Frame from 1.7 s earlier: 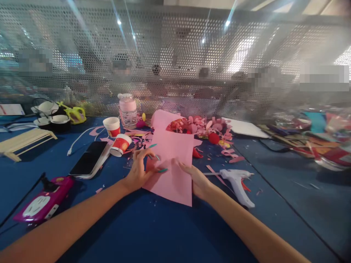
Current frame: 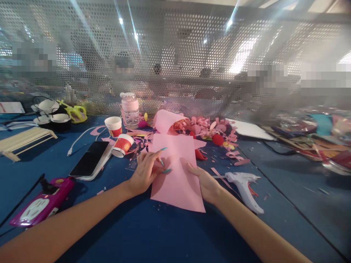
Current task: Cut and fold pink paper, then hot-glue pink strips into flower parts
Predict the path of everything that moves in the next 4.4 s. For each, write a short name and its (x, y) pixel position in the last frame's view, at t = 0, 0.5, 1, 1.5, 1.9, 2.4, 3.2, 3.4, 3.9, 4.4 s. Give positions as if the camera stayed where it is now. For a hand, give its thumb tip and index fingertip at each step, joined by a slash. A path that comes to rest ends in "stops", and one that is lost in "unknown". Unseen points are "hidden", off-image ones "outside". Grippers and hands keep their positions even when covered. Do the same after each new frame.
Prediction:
left hand: (161, 166)/(163, 151) (161, 169)/(165, 152) (160, 166)/(164, 157) (144, 153)/(142, 142) (162, 170)/(159, 161) (161, 167)/(159, 160) (162, 169)/(165, 153) (162, 170)/(166, 157) (163, 171)/(167, 156) (165, 172)/(163, 165)
right hand: (183, 164)/(177, 164) (184, 164)/(179, 163) (183, 164)/(178, 161) (186, 161)/(181, 154) (189, 160)/(179, 157) (190, 161)/(180, 157) (190, 160)/(179, 159) (190, 160)/(177, 158) (190, 161)/(178, 162) (192, 160)/(179, 158)

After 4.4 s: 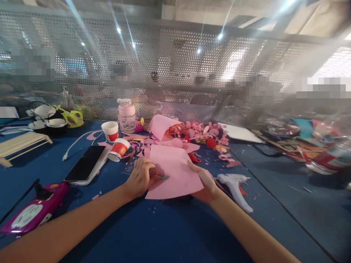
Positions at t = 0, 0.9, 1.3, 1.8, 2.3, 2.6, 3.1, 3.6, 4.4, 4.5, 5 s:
pink paper sheet: (172, 172) (172, 166) (173, 159) (174, 155) (180, 153) (179, 154) (177, 155) stops
left hand: (159, 174)/(157, 167) (138, 153)/(136, 150) (151, 160)/(155, 151) (157, 162)/(156, 169) (141, 150)/(144, 153) (142, 152)/(139, 142) (153, 162)/(155, 165) (152, 164)/(154, 162) (148, 166)/(150, 163) (148, 165)/(148, 162) (153, 164)/(155, 162)
right hand: (185, 162)/(173, 160) (185, 160)/(179, 154) (189, 156)/(184, 151) (187, 159)/(181, 151) (195, 154)/(190, 147) (197, 153)/(192, 146) (188, 161)/(185, 151) (191, 159)/(188, 149) (188, 161)/(184, 150) (190, 160)/(187, 149) (189, 161)/(184, 150)

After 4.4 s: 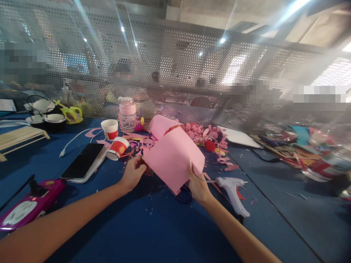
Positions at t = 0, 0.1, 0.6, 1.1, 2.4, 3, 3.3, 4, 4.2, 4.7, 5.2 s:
left hand: (147, 166)/(149, 163) (147, 165)/(147, 162) (152, 165)/(154, 162) (152, 169)/(152, 165) (151, 158)/(149, 169) (144, 156)/(144, 164) (151, 165)/(147, 162) (151, 167)/(153, 167) (154, 173)/(156, 173) (164, 185)/(163, 186) (158, 171)/(158, 178)
right hand: (188, 163)/(184, 152) (190, 162)/(187, 151) (188, 163)/(184, 152) (184, 166)/(178, 155) (174, 168)/(172, 158) (176, 166)/(178, 156) (178, 164)/(178, 157) (182, 162)/(178, 159) (193, 183)/(171, 165) (168, 173)/(173, 194) (173, 168)/(173, 189)

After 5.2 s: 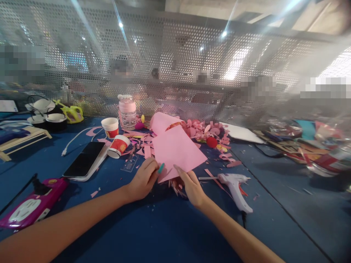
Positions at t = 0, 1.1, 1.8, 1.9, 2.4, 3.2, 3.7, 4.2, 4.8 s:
pink paper sheet: (177, 152) (170, 147) (157, 157) (159, 155) (161, 157) (164, 162) (166, 162) (167, 160) (164, 161)
left hand: (159, 168)/(159, 175) (168, 187)/(172, 159) (165, 175)/(163, 174) (166, 177)/(164, 172) (156, 165)/(157, 171) (163, 171)/(163, 173) (152, 158)/(153, 166) (162, 170)/(158, 173) (162, 174)/(164, 175)
right hand: (175, 165)/(174, 186) (176, 170)/(166, 170) (174, 169)/(168, 185) (174, 169)/(167, 184) (175, 166)/(169, 182) (171, 169)/(169, 189) (178, 163)/(173, 176) (175, 162)/(170, 172) (169, 166)/(163, 184)

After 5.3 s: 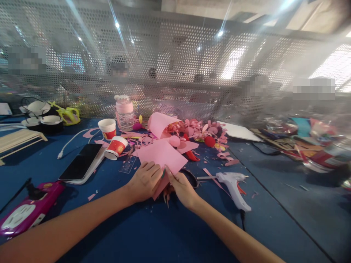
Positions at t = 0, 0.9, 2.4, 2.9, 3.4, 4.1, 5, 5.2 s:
pink paper sheet: (161, 161) (161, 164) (158, 168) (158, 168) (157, 170) (159, 170) (160, 169) (164, 169)
left hand: (162, 176)/(161, 178) (161, 171)/(158, 173) (164, 176)/(161, 179) (162, 176)/(164, 174) (163, 175)/(161, 179) (163, 176)/(162, 178) (155, 169)/(157, 175) (146, 157)/(148, 161)
right hand: (168, 168)/(162, 186) (167, 169)/(163, 179) (169, 169)/(169, 183) unknown

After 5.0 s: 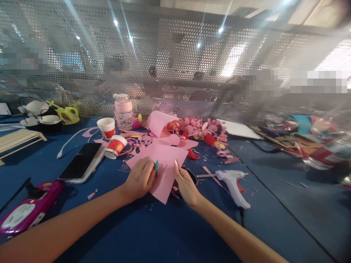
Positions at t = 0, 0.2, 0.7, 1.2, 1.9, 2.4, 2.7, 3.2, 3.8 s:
pink paper sheet: (159, 167) (163, 167) (160, 169) (161, 167) (160, 165) (140, 174) (135, 177) stops
left hand: (154, 167)/(156, 173) (145, 155)/(147, 159) (150, 156)/(145, 162) (155, 163)/(150, 170) (153, 163)/(150, 168) (157, 166)/(158, 165) (156, 166)/(160, 170) (157, 169)/(158, 172) (154, 169)/(156, 174)
right hand: (174, 164)/(170, 178) (175, 164)/(171, 175) (170, 163)/(168, 171) (185, 154)/(184, 154) (186, 153)/(183, 151) (171, 167)/(166, 162) (162, 175)/(157, 165) (163, 176)/(153, 174) (161, 180)/(153, 168)

